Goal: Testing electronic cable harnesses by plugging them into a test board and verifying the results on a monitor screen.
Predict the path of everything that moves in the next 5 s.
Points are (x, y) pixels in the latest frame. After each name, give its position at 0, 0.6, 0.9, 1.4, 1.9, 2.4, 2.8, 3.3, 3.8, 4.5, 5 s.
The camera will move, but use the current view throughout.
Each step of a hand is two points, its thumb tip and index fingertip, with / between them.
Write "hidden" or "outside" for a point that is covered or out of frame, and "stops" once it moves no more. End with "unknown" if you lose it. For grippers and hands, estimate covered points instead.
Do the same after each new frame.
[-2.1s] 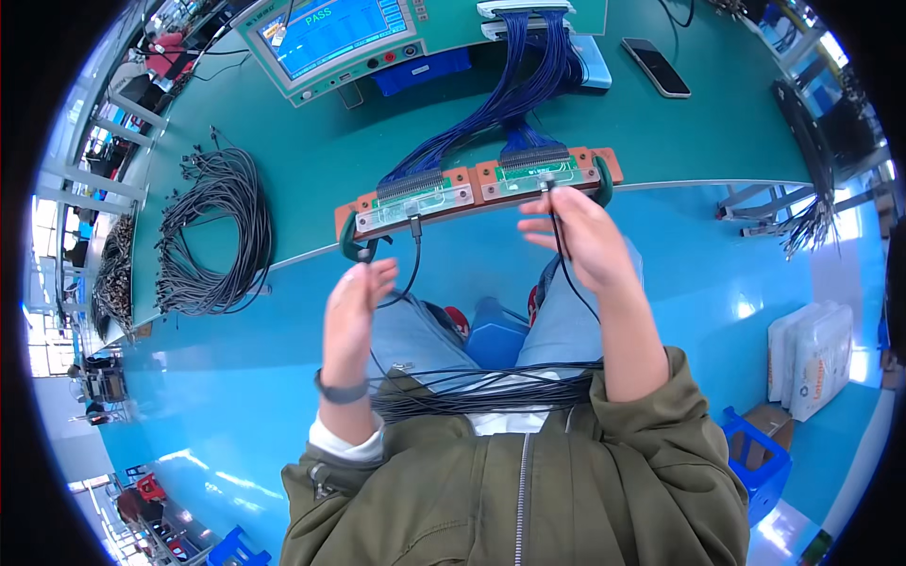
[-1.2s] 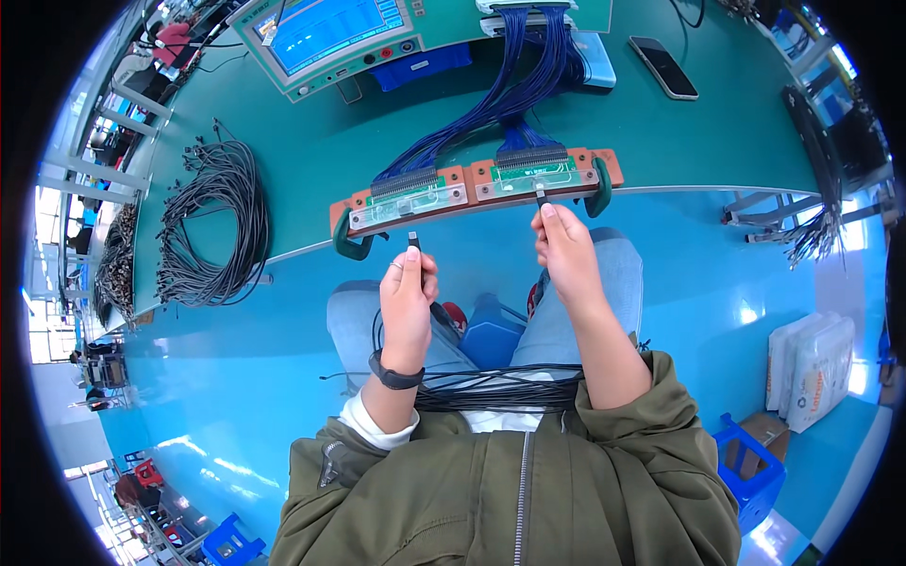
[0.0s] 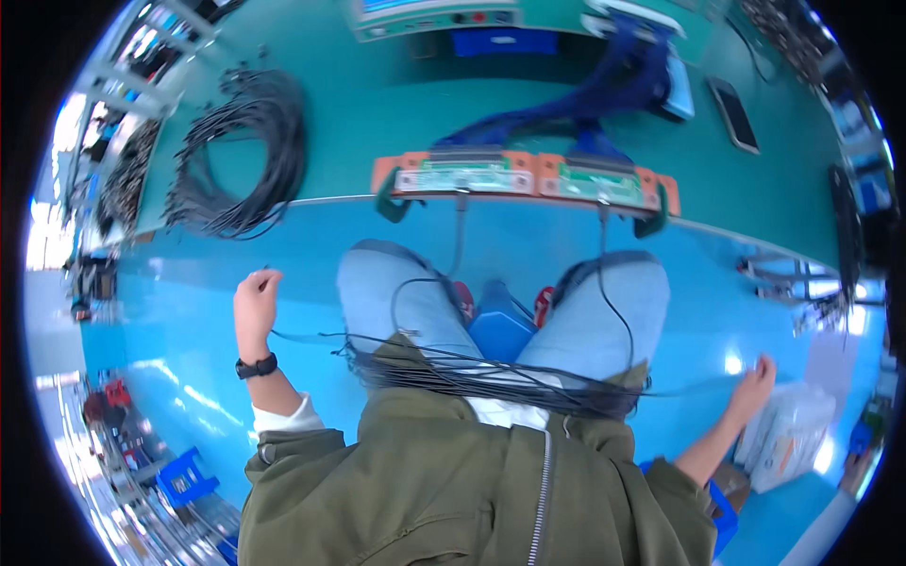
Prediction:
black cable: hidden (260, 193) (481, 421) (493, 337) (500, 388) (496, 379) (503, 370) stops
left hand: (275, 279)/(278, 280) (250, 218)/(262, 240) (544, 425)/(546, 423) (242, 269)/(235, 276) (240, 317)/(246, 317) (414, 229)/(428, 237) (472, 194)/(486, 211) (471, 227)/(482, 241) (470, 220)/(480, 239) (467, 207)/(479, 227) (466, 199)/(480, 221)
right hand: (759, 369)/(764, 356) (740, 342)/(724, 323) (688, 288)/(593, 289) (797, 337)/(798, 337) (784, 372)/(775, 359) (625, 213)/(605, 232) (598, 239)/(581, 261) (607, 225)/(589, 247) (610, 229)/(594, 251) (611, 216)/(592, 233) (618, 227)/(600, 236)

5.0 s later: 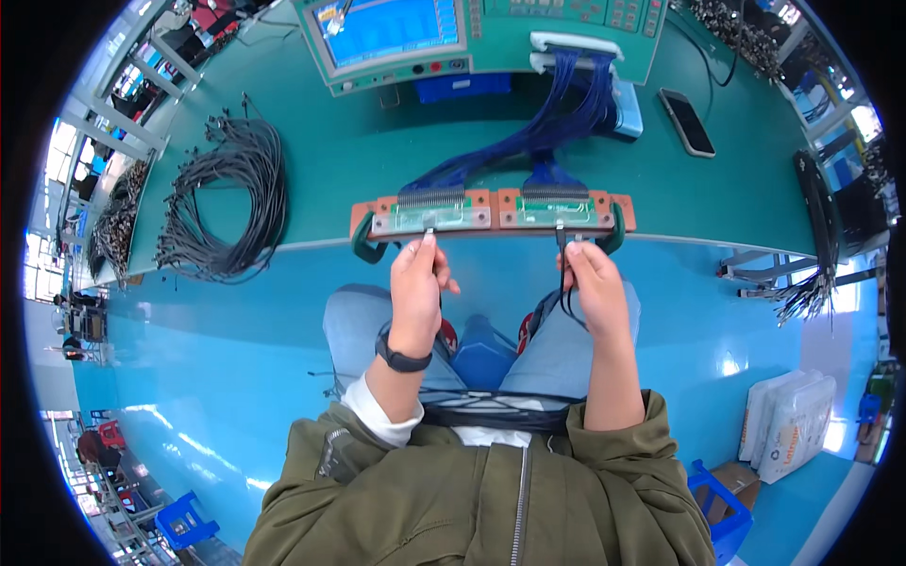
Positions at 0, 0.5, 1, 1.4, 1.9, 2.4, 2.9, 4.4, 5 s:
black cable: hidden hidden (251, 260) (428, 427) (474, 397) (492, 392) (461, 353) (465, 363) (426, 373)
left hand: (427, 237)/(442, 257) (260, 339)/(259, 338) (232, 259)/(249, 270) (455, 417)/(447, 432) (363, 368)/(376, 372) (252, 329)/(256, 335) (278, 300)/(295, 307) (425, 247)/(444, 261) (310, 323)/(303, 323)
right hand: (573, 248)/(558, 259) (717, 349)/(718, 339) (659, 330)/(652, 305) (551, 294)/(436, 312) (687, 395)/(683, 408) (767, 351)/(759, 350) (683, 280)/(667, 270) (566, 237)/(545, 250) (720, 331)/(720, 318)

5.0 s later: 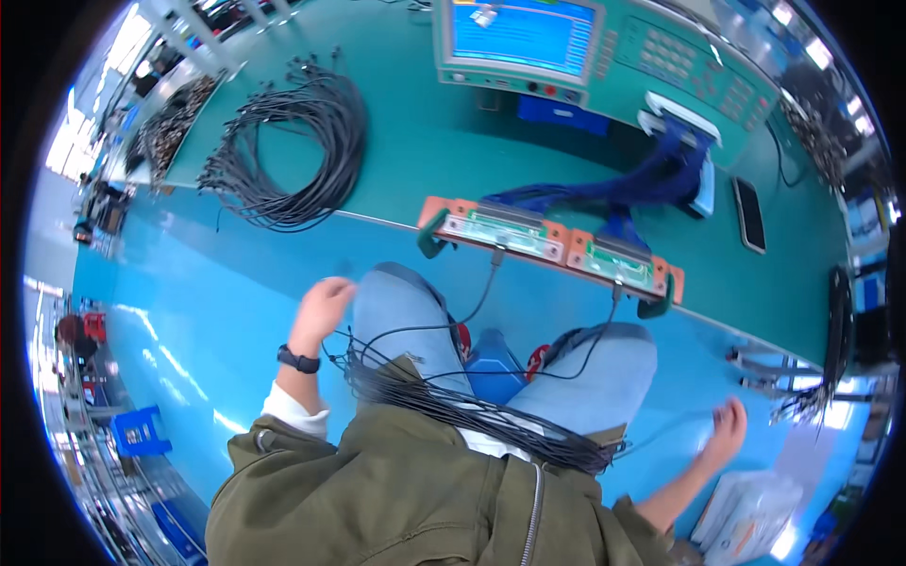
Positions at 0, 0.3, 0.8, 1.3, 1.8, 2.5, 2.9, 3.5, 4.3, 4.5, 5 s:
black cable: (446, 375) (446, 375) (446, 375) (446, 375) (446, 375) (446, 375) (446, 375) (452, 373) (494, 371) stops
black cable: hidden hidden (279, 223) (540, 411) (470, 300) (497, 397) (496, 417) (515, 378) (523, 370) stops
left hand: (344, 291)/(336, 289) (285, 221)/(309, 238) (297, 239)/(295, 268) (415, 394)/(423, 405) (412, 348)/(411, 321) (225, 275)/(224, 269) (260, 269)/(272, 265) (486, 246)/(499, 268) (484, 268)/(496, 285) (489, 265)/(501, 282) (493, 259)/(504, 275)
right hand: (721, 413)/(724, 401) (744, 434)/(744, 431) (716, 400)/(688, 387) (760, 500)/(788, 414) (545, 506)/(543, 469) (755, 441)/(753, 441) (761, 444)/(759, 431) (623, 297)/(603, 305) (614, 296)/(600, 310) (615, 293)/(600, 305) (619, 284)/(599, 293)

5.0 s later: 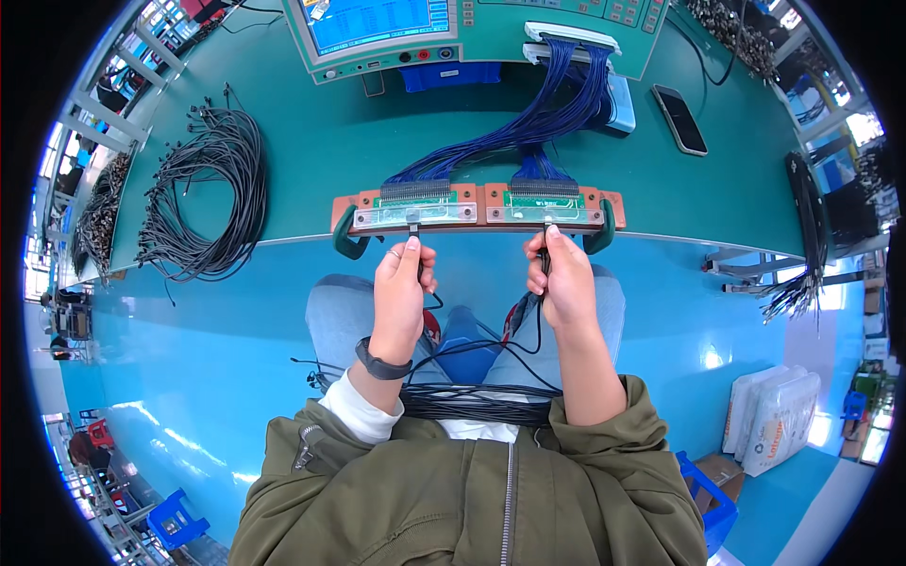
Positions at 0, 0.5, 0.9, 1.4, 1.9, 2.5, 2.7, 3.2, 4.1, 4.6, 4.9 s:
bundle of black cables: (245, 215) (245, 215) (245, 215) (245, 215) (244, 231) (300, 178) (297, 204) (283, 215) stops
black cable: (460, 350) (483, 338) (568, 331) (461, 378) hidden hidden hidden hidden hidden hidden hidden
black cable: (474, 345) (475, 379) (490, 379) stops
black cable: hidden hidden hidden hidden hidden hidden hidden (257, 194) (473, 448) (478, 410) (471, 402)
left hand: (415, 242)/(432, 254) (415, 236)/(432, 250) (385, 265)/(398, 260) (282, 371)/(281, 376) (239, 220)/(242, 241) (320, 149)/(310, 143) (320, 182)/(314, 176) (297, 222)/(302, 215) (202, 333)/(198, 340) (171, 334)/(179, 331) (149, 315)/(156, 308)
right hand: (555, 228)/(535, 243) (652, 284)/(637, 280) (780, 345)/(789, 325) (738, 368)/(738, 357) (750, 362)/(757, 347) (772, 370)/(769, 355) (752, 365)/(751, 346) (573, 314)/(498, 313) (813, 370)/(797, 396) (784, 341)/(777, 324) (786, 357)/(783, 340)

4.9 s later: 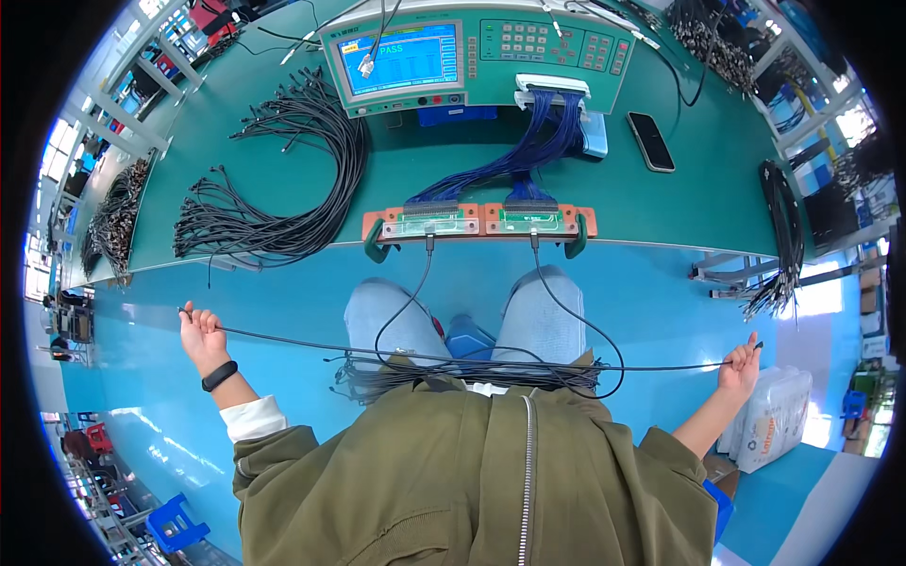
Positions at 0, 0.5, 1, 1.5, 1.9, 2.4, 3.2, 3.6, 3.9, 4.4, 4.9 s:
black cable: (488, 348) (488, 346) (476, 331) (471, 333) (472, 333) (472, 330) (453, 366) hidden hidden hidden hidden
black cable: (474, 362) (473, 369) (484, 323) (479, 324) (480, 322) (479, 320) (464, 360) stops
black cable: hidden hidden hidden hidden hidden hidden hidden (293, 246) (287, 241) (418, 376) (482, 365)
left hand: (183, 308)/(190, 301) (421, 245)/(433, 259) (441, 263)/(453, 277) (422, 250)/(433, 266) (428, 252)/(438, 270) (427, 250)/(439, 266) (253, 330)/(251, 339) (289, 216)/(303, 234) (273, 242)/(277, 257) (194, 334)/(201, 343) (231, 350)/(236, 346)
right hand: (760, 347)/(755, 332) (546, 237)/(533, 251) (535, 255)/(524, 269) (538, 255)/(526, 269) (537, 254)/(526, 266) (539, 245)/(527, 258) (692, 368)/(687, 365) (671, 334)/(665, 317) (708, 360)/(696, 357) (738, 312)/(727, 357) (743, 319)/(735, 308)

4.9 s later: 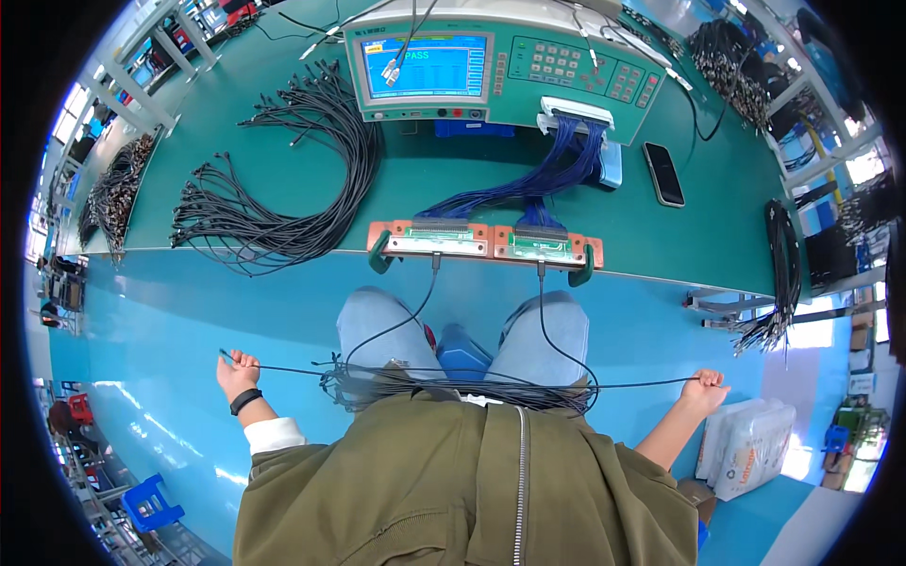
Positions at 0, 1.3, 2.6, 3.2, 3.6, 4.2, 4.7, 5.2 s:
black cable: (460, 372) (466, 353) (461, 356) (477, 380) (454, 386) hidden hidden hidden
black cable: (474, 383) (470, 348) (471, 352) stops
black cable: hidden hidden hidden hidden hidden (421, 388) (481, 364) (477, 399)
left hand: (220, 347)/(226, 344) (435, 272)/(446, 289) (432, 267)/(443, 276) (410, 280)/(416, 285) (262, 293)/(275, 307) (476, 390)/(483, 390) (242, 304)/(244, 311) (209, 333)/(216, 327)
right hand: (734, 355)/(729, 344) (539, 274)/(525, 289) (543, 271)/(530, 281) (604, 312)/(597, 307) (675, 418)/(681, 401) (611, 329)/(530, 319) (731, 342)/(726, 341) (739, 367)/(726, 360)

